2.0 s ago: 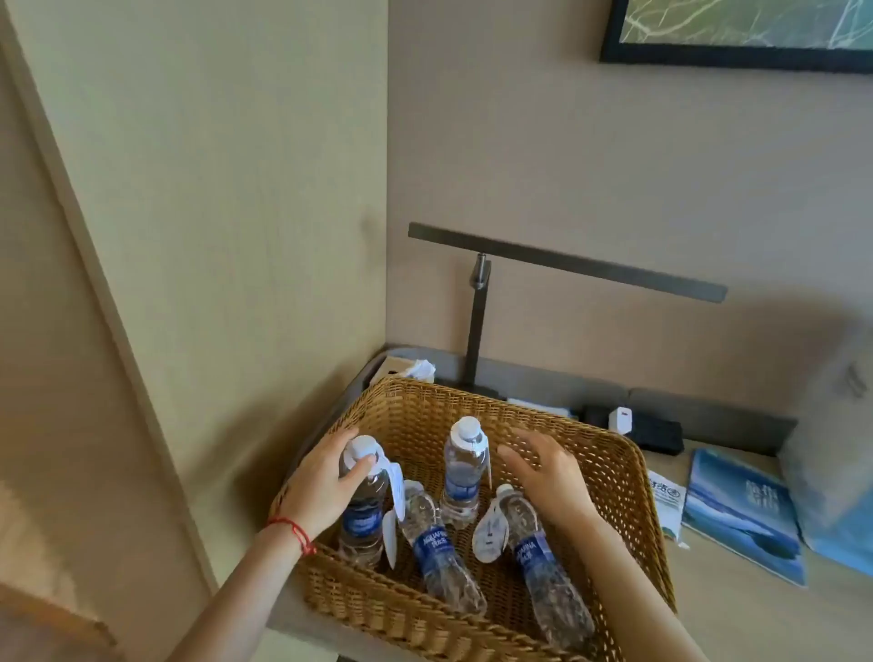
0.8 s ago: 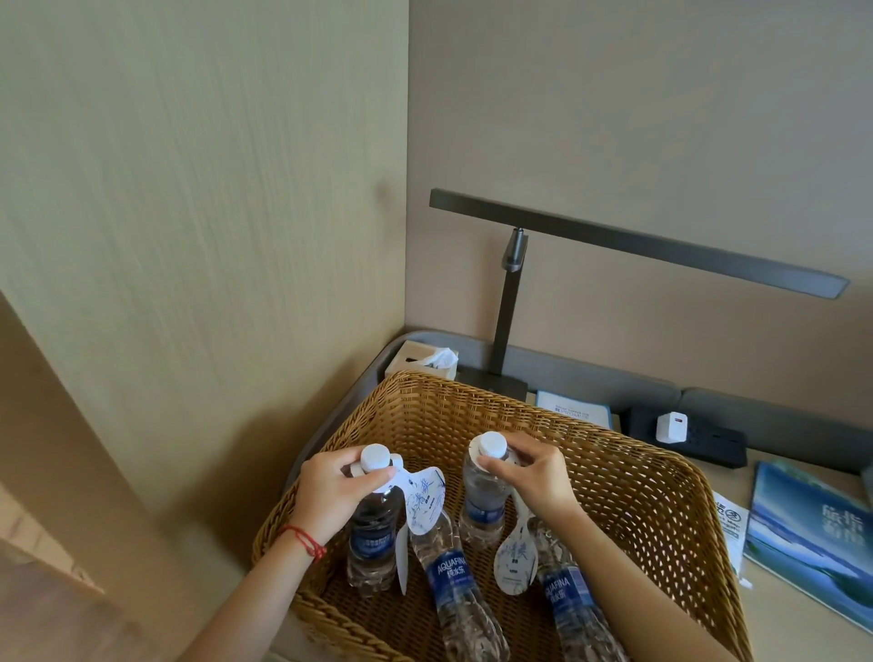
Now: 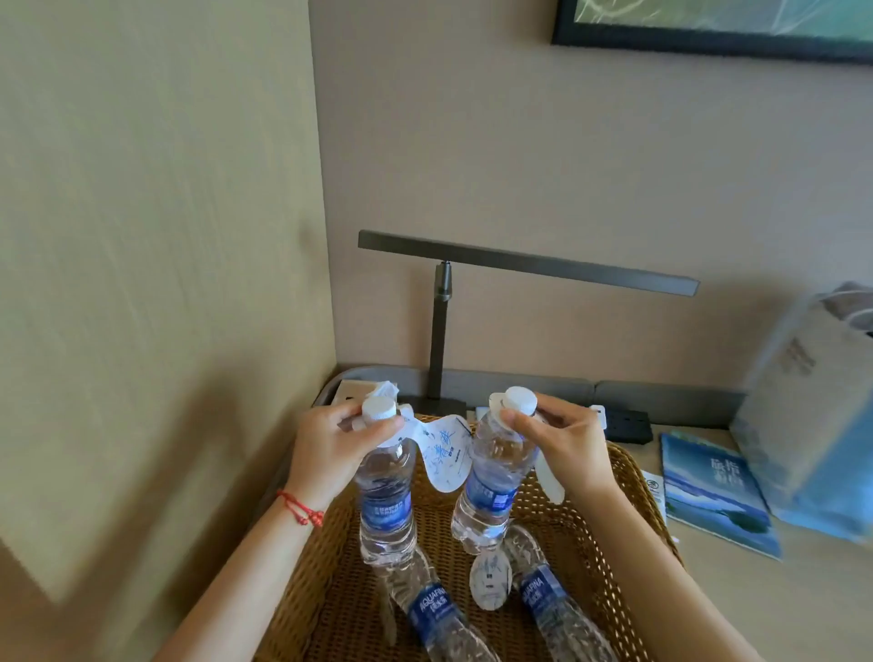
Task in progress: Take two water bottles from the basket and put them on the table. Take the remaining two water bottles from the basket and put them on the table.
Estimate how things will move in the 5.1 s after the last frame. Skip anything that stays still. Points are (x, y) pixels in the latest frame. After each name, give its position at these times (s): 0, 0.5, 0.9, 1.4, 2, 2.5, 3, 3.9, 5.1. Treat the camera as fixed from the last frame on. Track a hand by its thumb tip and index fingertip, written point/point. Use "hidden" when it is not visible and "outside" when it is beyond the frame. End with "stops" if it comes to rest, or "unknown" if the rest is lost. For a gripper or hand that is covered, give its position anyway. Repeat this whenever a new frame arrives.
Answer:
clear water bottle with blue label: (386, 494) (496, 474) (696, 535) outside outside outside outside outside outside
clear water bottle with blue label: (494, 478) (642, 498) outside outside outside outside outside outside outside
white paper bottle-neck tag: (438, 446) (578, 432) (836, 498) outside outside outside outside outside outside
white paper bottle-neck tag: (547, 471) (694, 518) outside outside outside outside outside outside hidden
left hand: (410, 414)/(396, 408) (531, 391)/(524, 375) (757, 438)/(754, 419) outside outside outside outside outside outside/(738, 645)
right hand: (506, 415)/(507, 397) (671, 409)/(678, 402) outside outside outside outside outside outside outside

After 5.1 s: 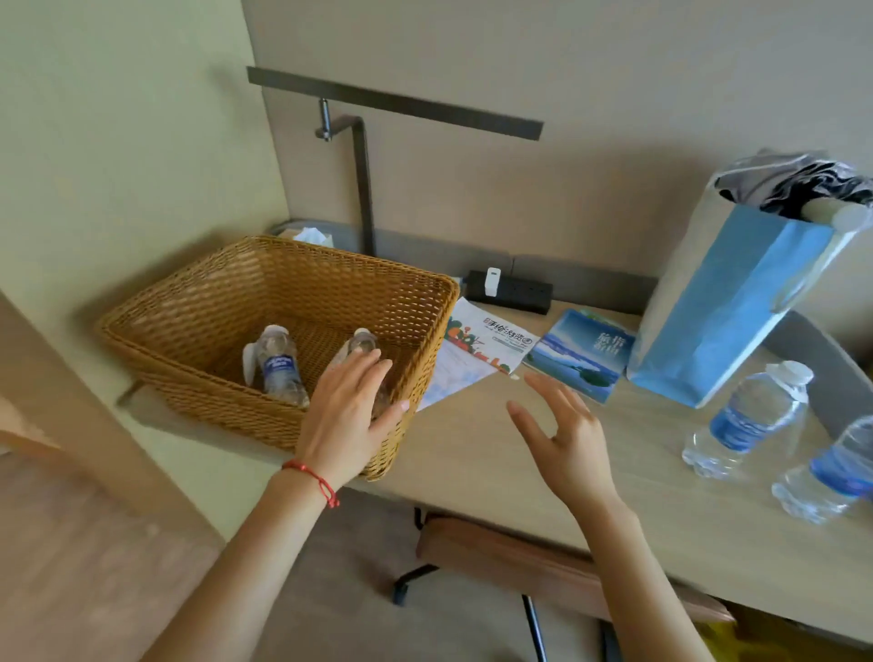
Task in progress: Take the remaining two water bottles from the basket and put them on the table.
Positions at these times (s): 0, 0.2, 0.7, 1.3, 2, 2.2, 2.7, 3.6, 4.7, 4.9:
clear water bottle with blue label: (280, 371) (280, 371) (280, 371) (280, 371) (285, 383) (286, 386) (287, 385) (281, 348) (249, 236) (253, 226)
clear water bottle with blue label: (357, 349) (357, 349) (357, 349) (357, 349) (367, 383) (365, 381) (367, 383) (357, 372) (325, 259) (329, 244)
white paper bottle-neck tag: (250, 360) (250, 360) (250, 360) (250, 360) (236, 359) (239, 362) (244, 357) (247, 319) (222, 233) (225, 225)
white paper bottle-neck tag: (335, 358) (335, 358) (335, 358) (335, 358) (332, 356) (329, 354) (331, 355) (323, 343) (312, 234) (317, 215)
left hand: (401, 401)/(383, 363) (330, 387)/(310, 350) (281, 316)/(266, 294) (270, 300)/(262, 309) (288, 331)/(277, 342) (286, 327)/(274, 345) (288, 328)/(279, 347) (300, 297)/(297, 300) (289, 214)/(286, 194) (293, 199)/(289, 177)
right hand: (510, 407)/(524, 379) (433, 394)/(447, 366) (369, 306)/(380, 288) (347, 299)/(356, 306) (351, 329)/(364, 348) (349, 333)/(357, 345) (353, 336)/(357, 345) (343, 324)/(347, 325) (354, 226)/(355, 215) (362, 203)/(364, 190)

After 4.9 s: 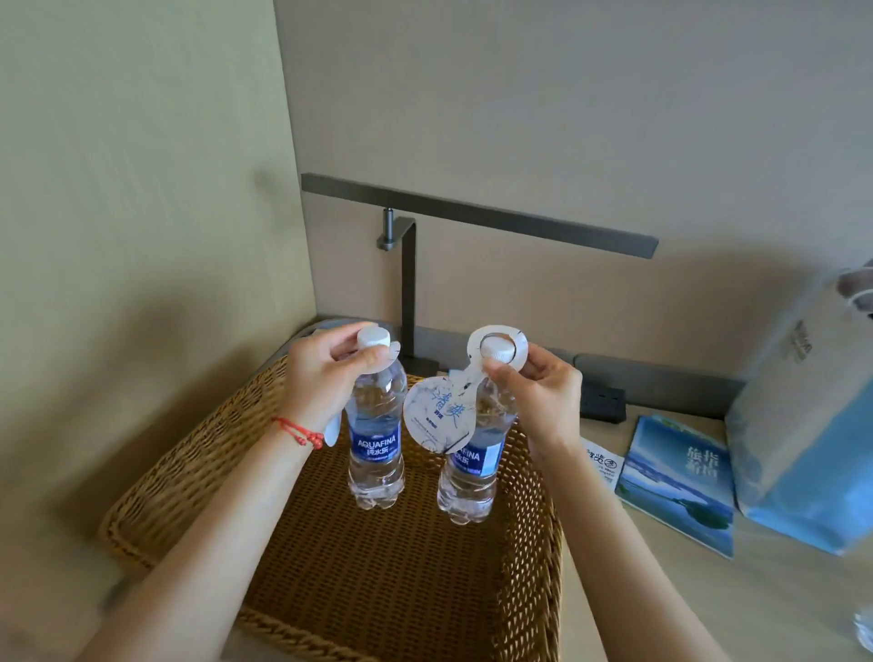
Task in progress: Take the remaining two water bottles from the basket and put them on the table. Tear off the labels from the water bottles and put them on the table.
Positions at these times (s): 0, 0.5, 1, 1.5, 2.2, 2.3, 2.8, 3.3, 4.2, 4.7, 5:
clear water bottle with blue label: (375, 427) (523, 411) (670, 438) (798, 548) (752, 560) (742, 566) (730, 575) (729, 573) (714, 562) stops
clear water bottle with blue label: (477, 444) (655, 430) (859, 531) outside (867, 623) (867, 623) (862, 631) (866, 630) (855, 620) stops
white paper bottle-neck tag: (331, 426) (470, 401) (627, 421) (766, 539) (776, 507) (765, 516) (753, 526) (758, 525) (703, 559) stops
white paper bottle-neck tag: (454, 399) (635, 365) (844, 460) outside (857, 581) (852, 580) (861, 598) (871, 606) outside stops
left hand: (389, 352)/(386, 325) (526, 293)/(534, 267) (704, 340)/(696, 295) (827, 466)/(811, 422) (777, 517)/(766, 480) (768, 524)/(755, 488) (758, 538)/(745, 496) (765, 538)/(752, 494) outside outside outside
right hand: (483, 358)/(490, 344) (676, 308)/(692, 296) outside outside outside outside outside outside outside outside outside

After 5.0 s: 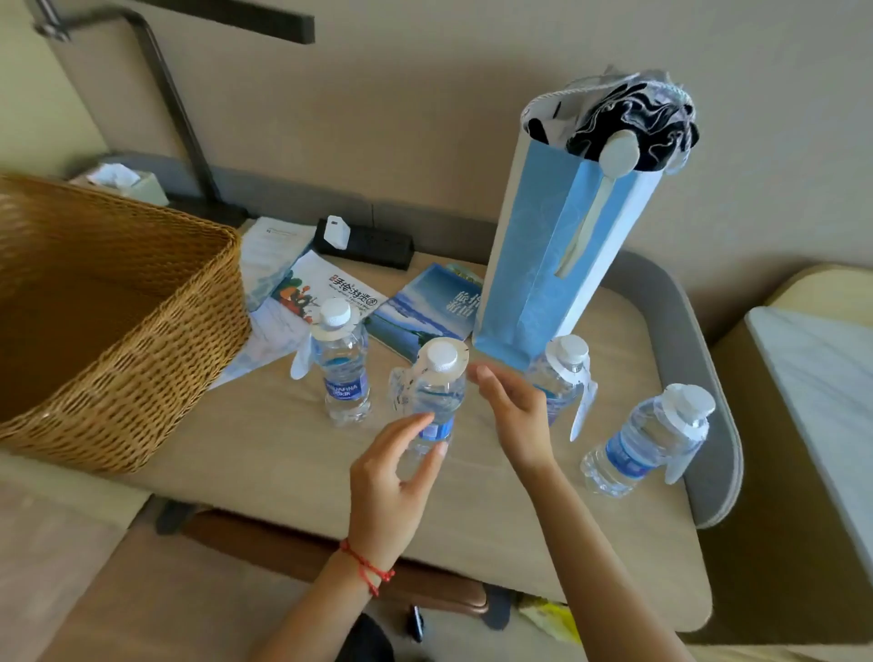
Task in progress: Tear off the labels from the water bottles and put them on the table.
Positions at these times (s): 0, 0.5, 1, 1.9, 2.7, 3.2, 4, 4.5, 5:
white paper bottle-neck tag: (408, 381) (408, 381) (408, 381) (463, 343) (496, 447) (506, 492) (512, 507) (509, 494) (509, 494)
left hand: (442, 441)/(433, 416) (444, 432)/(412, 386) (448, 414)/(420, 366) (444, 413)/(421, 365) (441, 415)/(424, 367) (440, 416)/(424, 366) (439, 417)/(419, 366) (415, 407)/(405, 371) (314, 372)/(306, 345)
right hand: (478, 370)/(461, 369) (467, 371)/(445, 369) (481, 398)/(459, 393) (459, 366)/(453, 376) (519, 480)/(515, 489) (522, 527)/(523, 551) (538, 546)/(540, 564) (497, 458)/(491, 464) (353, 375)/(340, 384)

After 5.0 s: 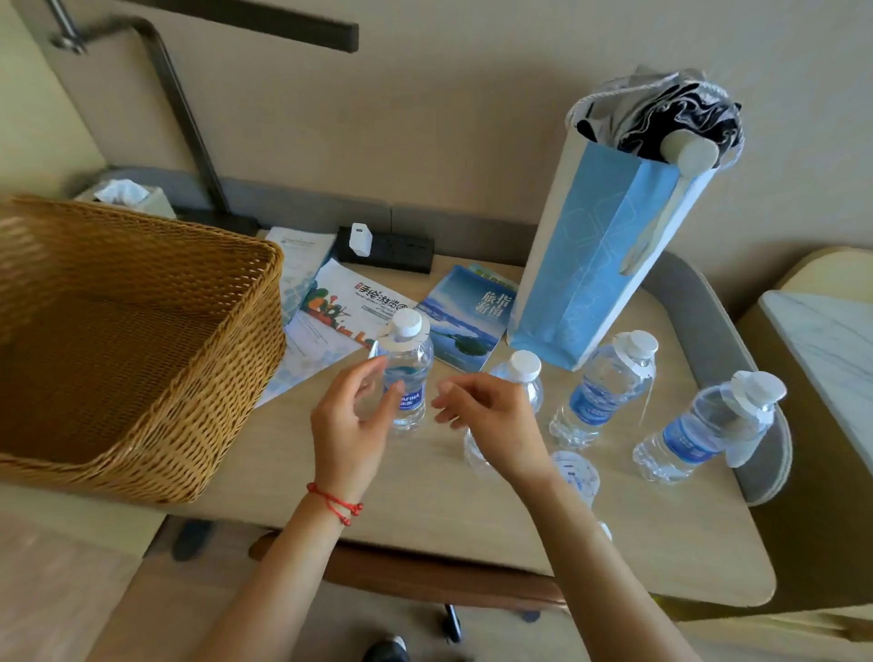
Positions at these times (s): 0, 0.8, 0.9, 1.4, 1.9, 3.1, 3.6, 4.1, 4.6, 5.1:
white paper bottle-neck tag: (745, 440) (745, 440) (745, 440) (745, 440) (745, 440) (745, 440) (745, 440) (745, 440) (745, 440) (759, 422)
white paper bottle-neck tag: (374, 354) (384, 330) (384, 329) (388, 326) (369, 338) (343, 456) stops
left hand: (400, 385)/(385, 358) (418, 381)/(383, 346) (418, 382)/(383, 345) (417, 382)/(377, 345) (392, 397)/(365, 366) (358, 466)/(353, 447) (538, 515)/(529, 483) (736, 522)/(725, 479) (745, 433)/(723, 391) (743, 426)/(732, 380)
right hand: (442, 385)/(435, 395) (429, 323)/(420, 324) (429, 323)/(420, 324) (428, 312)/(419, 314) (412, 325)/(403, 329) (407, 456)/(416, 446) (592, 509)/(593, 487) (823, 514)/(812, 491) (798, 401)/(785, 394) (751, 381)/(746, 387)

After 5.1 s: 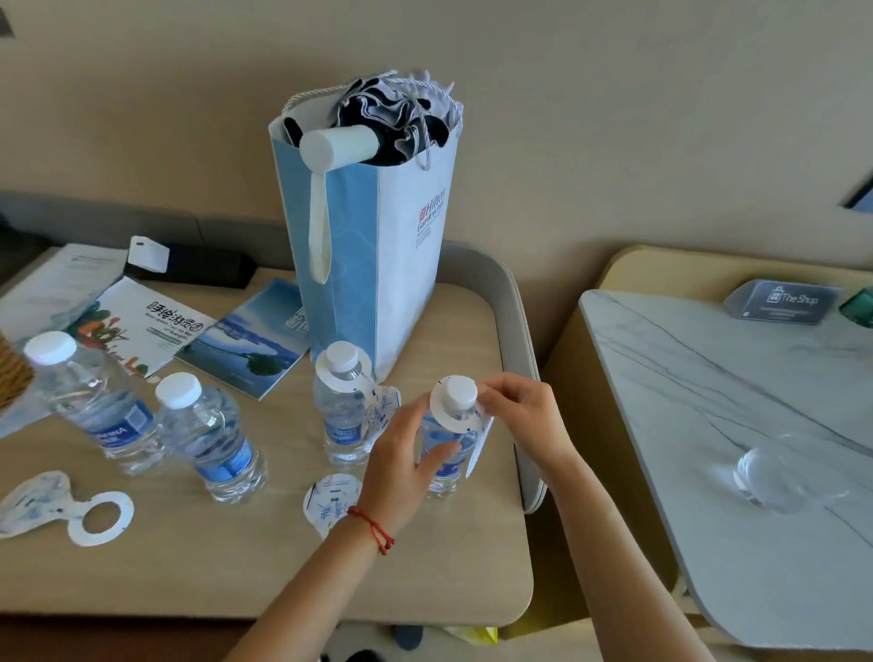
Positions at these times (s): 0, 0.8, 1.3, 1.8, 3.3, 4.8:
white paper bottle-neck tag: (378, 405) (378, 405) (378, 405) (378, 405) (376, 398) (436, 403)
white paper bottle-neck tag: (476, 431) (513, 453) (494, 553) (490, 546) stops
left hand: (458, 437)/(442, 389) (456, 440)/(436, 391) (454, 441)/(435, 391) (455, 439)/(434, 389) (351, 403)/(323, 367) (350, 404)/(321, 362)
right hand: (476, 387)/(469, 393) (516, 405)/(507, 412) (508, 497)/(502, 494) (500, 491)/(496, 484) (364, 345)/(357, 347) (461, 375)/(460, 377)

